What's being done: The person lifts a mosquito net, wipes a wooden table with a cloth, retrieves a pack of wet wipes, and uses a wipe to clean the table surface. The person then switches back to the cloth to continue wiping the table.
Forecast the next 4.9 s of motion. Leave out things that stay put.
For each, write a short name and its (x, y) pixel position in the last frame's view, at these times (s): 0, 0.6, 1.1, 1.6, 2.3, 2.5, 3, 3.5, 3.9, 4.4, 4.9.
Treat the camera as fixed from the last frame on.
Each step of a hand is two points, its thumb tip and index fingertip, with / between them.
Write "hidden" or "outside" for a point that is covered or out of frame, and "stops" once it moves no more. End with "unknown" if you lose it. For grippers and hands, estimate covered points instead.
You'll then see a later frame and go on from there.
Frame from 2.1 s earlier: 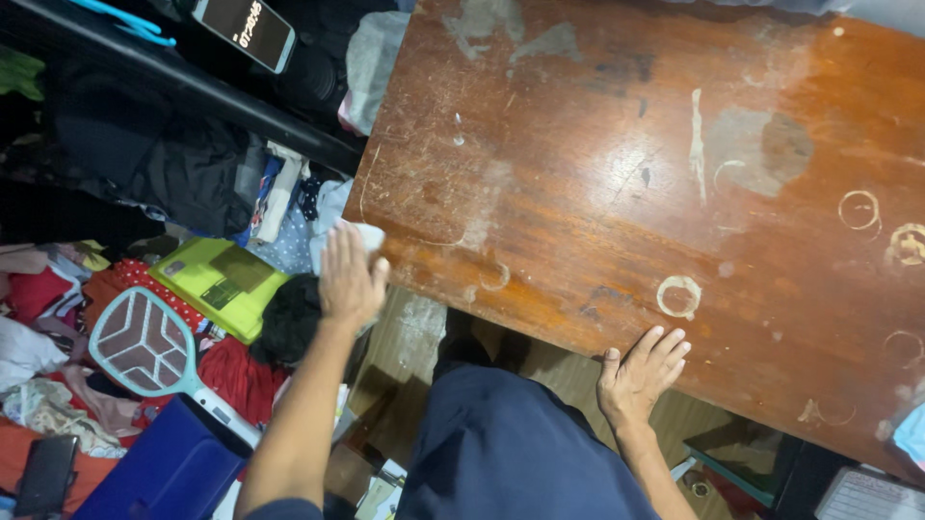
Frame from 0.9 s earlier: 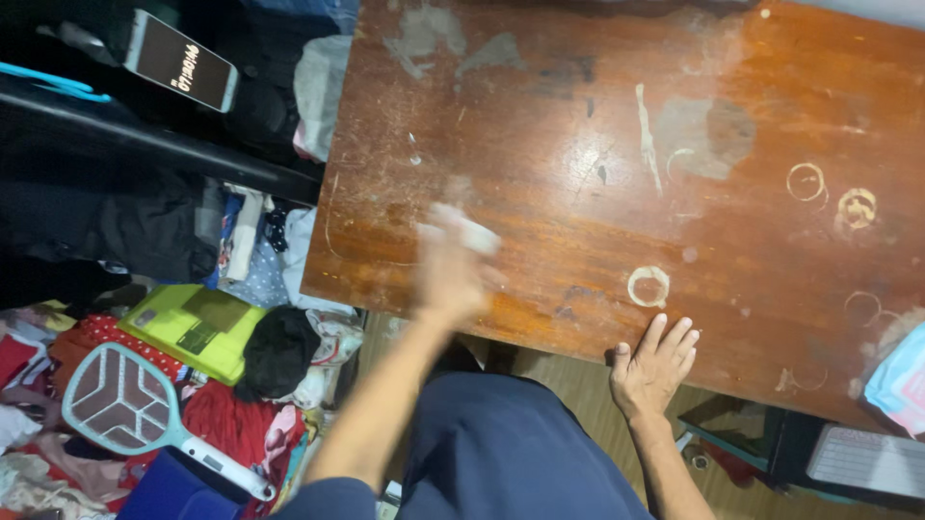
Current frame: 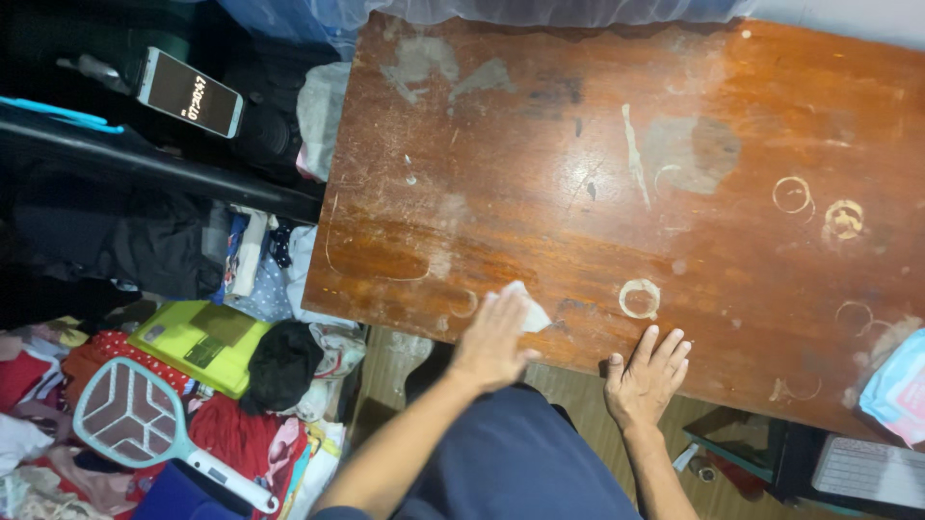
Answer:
white wipe: (528, 309) (384, 165) (458, 235) (493, 267) (536, 224) (488, 211) (435, 108) (422, 81) (489, 46) outside (431, 63)
left hand: (538, 348)/(516, 292) (420, 199)/(379, 162) (466, 272)/(444, 220) (496, 307)/(473, 249) (531, 250)/(508, 197) (494, 246)/(476, 196) (459, 141)/(430, 105) (437, 115)/(412, 75) (508, 76)/(478, 37) outside (450, 90)/(426, 50)
right hand: (614, 352)/(656, 327) (610, 354)/(656, 327) (612, 354)/(656, 327) (612, 353)/(657, 327) (612, 353)/(658, 328) (614, 354)/(658, 328) (612, 353)/(659, 329) (609, 354)/(655, 332) (606, 354)/(656, 332) (602, 348)/(654, 327) (592, 211)/(617, 176)

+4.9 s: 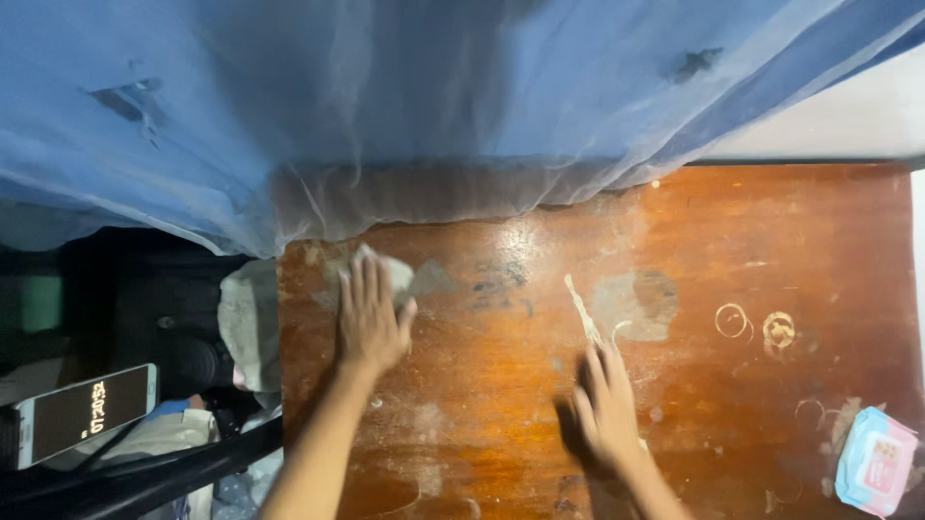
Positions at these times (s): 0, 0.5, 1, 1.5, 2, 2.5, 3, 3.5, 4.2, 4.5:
white wipe: (384, 270) (397, 303) (392, 299) (394, 298) (385, 296) (391, 299) (294, 177) (512, 185) (554, 188) (601, 205)
blue sheer mosquito net: (412, 110) (427, 105) (401, 99) (383, 92) (367, 88) (392, 67) stops
left hand: (410, 295)/(375, 256) (425, 337)/(387, 291) (431, 339)/(385, 288) (432, 344)/(387, 294) (432, 337)/(380, 283) (412, 334)/(378, 285) (334, 186)/(289, 164) (536, 213)/(513, 187) (582, 201)/(544, 176) (613, 231)/(594, 186)
right hand: (579, 393)/(594, 353) (537, 161)/(551, 151) (392, 207)/(397, 170) (314, 237)/(313, 198) (299, 205)/(320, 194) (305, 221)/(304, 197) (626, 389)/(645, 380) (621, 413)/(662, 395) (618, 411)/(668, 394) (619, 411)/(671, 394)

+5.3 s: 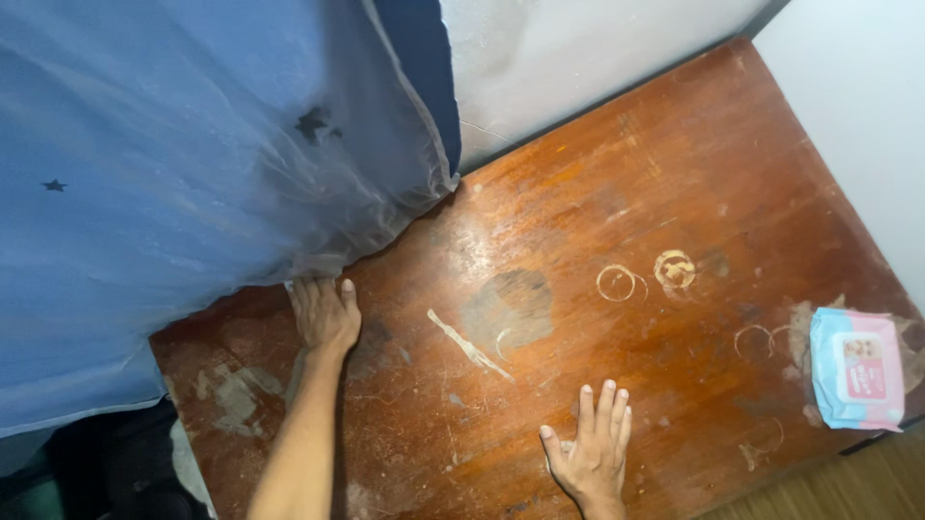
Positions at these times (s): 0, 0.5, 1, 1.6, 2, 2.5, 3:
white wipe: (314, 276) (490, 240) (303, 333) (277, 383) (392, 325) (292, 355) (392, 352)
left hand: (364, 270)/(343, 258) (513, 270)/(481, 225) (356, 331)/(307, 322) (318, 384)/(279, 367) (438, 348)/(381, 315) (338, 358)/(293, 341) (414, 381)/(382, 347)
right hand: (545, 425)/(590, 386) (555, 424)/(597, 384) (557, 423)/(598, 379) (565, 418)/(599, 377) (565, 417)/(601, 376) (570, 414)/(604, 373) (571, 409)/(606, 368)

